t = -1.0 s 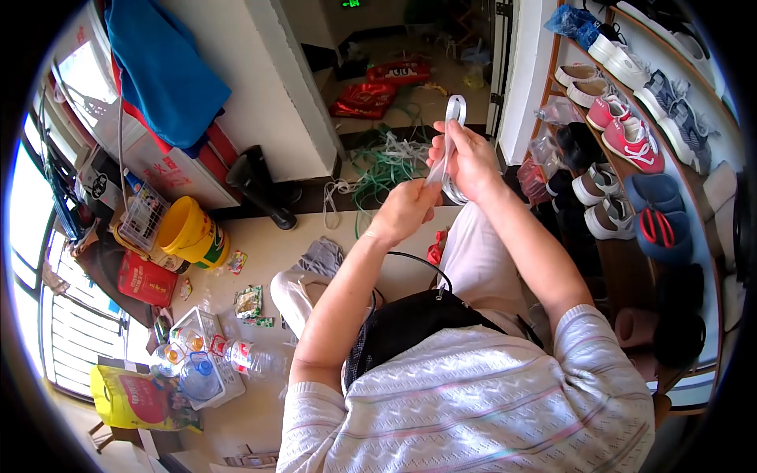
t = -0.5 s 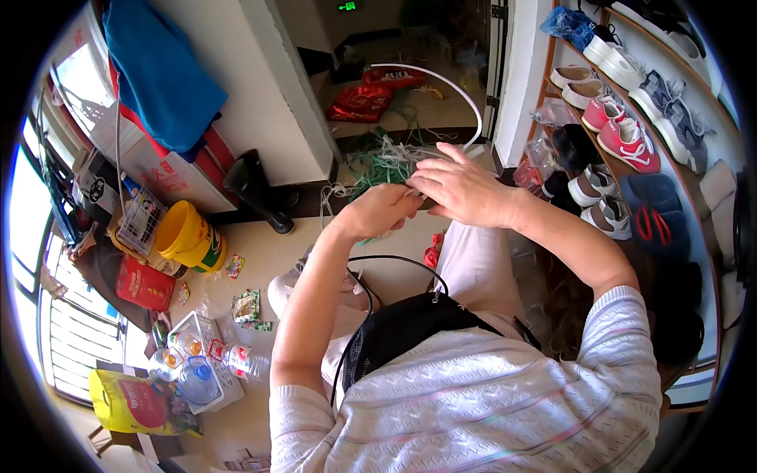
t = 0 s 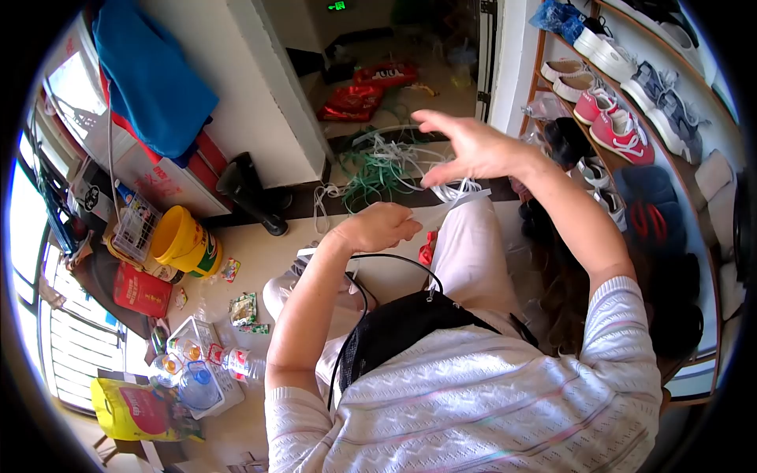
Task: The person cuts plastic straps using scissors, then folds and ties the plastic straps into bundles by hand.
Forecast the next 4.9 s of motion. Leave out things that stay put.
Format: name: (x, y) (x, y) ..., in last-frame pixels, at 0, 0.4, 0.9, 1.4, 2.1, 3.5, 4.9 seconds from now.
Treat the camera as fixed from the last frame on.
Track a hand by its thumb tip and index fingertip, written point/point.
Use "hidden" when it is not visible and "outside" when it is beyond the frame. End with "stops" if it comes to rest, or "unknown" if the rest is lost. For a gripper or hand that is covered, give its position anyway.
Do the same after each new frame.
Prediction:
white plastic strap: (440, 209) (423, 206) (421, 200) (401, 170) (364, 165) (435, 119) (386, 194)
left hand: (420, 226)/(402, 236) (406, 220)/(392, 231) (409, 220)/(394, 220) (386, 191)/(385, 179) (350, 87)/(354, 121) (412, 142)/(417, 145) (310, 115)/(332, 148)
right hand: (430, 190)/(422, 117) (440, 223)/(440, 199) (439, 203)/(449, 196) (420, 188)/(429, 186) (361, 181)/(361, 183) (434, 95)/(419, 112) (371, 192)/(363, 166)

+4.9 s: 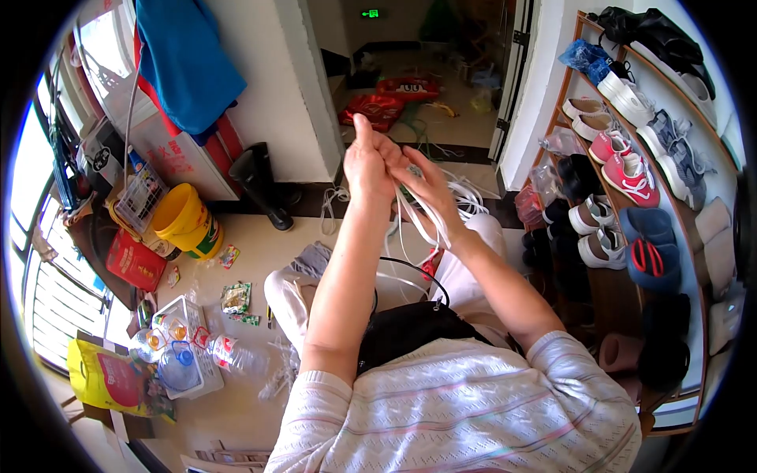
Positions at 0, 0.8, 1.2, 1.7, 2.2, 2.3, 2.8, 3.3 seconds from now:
white plastic strap: (414, 201) (420, 122) (462, 88) (466, 74) (439, 142) (442, 153) (444, 179) (448, 168)
left hand: (354, 114)/(369, 149) (362, 62)/(393, 69) (450, 119)/(455, 126) (463, 163)/(464, 160) (434, 161)/(431, 150) (434, 156)/(432, 146) (415, 164)/(428, 154) (424, 170)/(439, 176)
right hand: (400, 198)/(397, 171) (422, 124)/(415, 142) (451, 42)/(442, 47) (454, 70)/(455, 74) (433, 140)/(436, 162) (436, 141)/(432, 172) (442, 206)/(456, 220) (470, 182)/(476, 204)

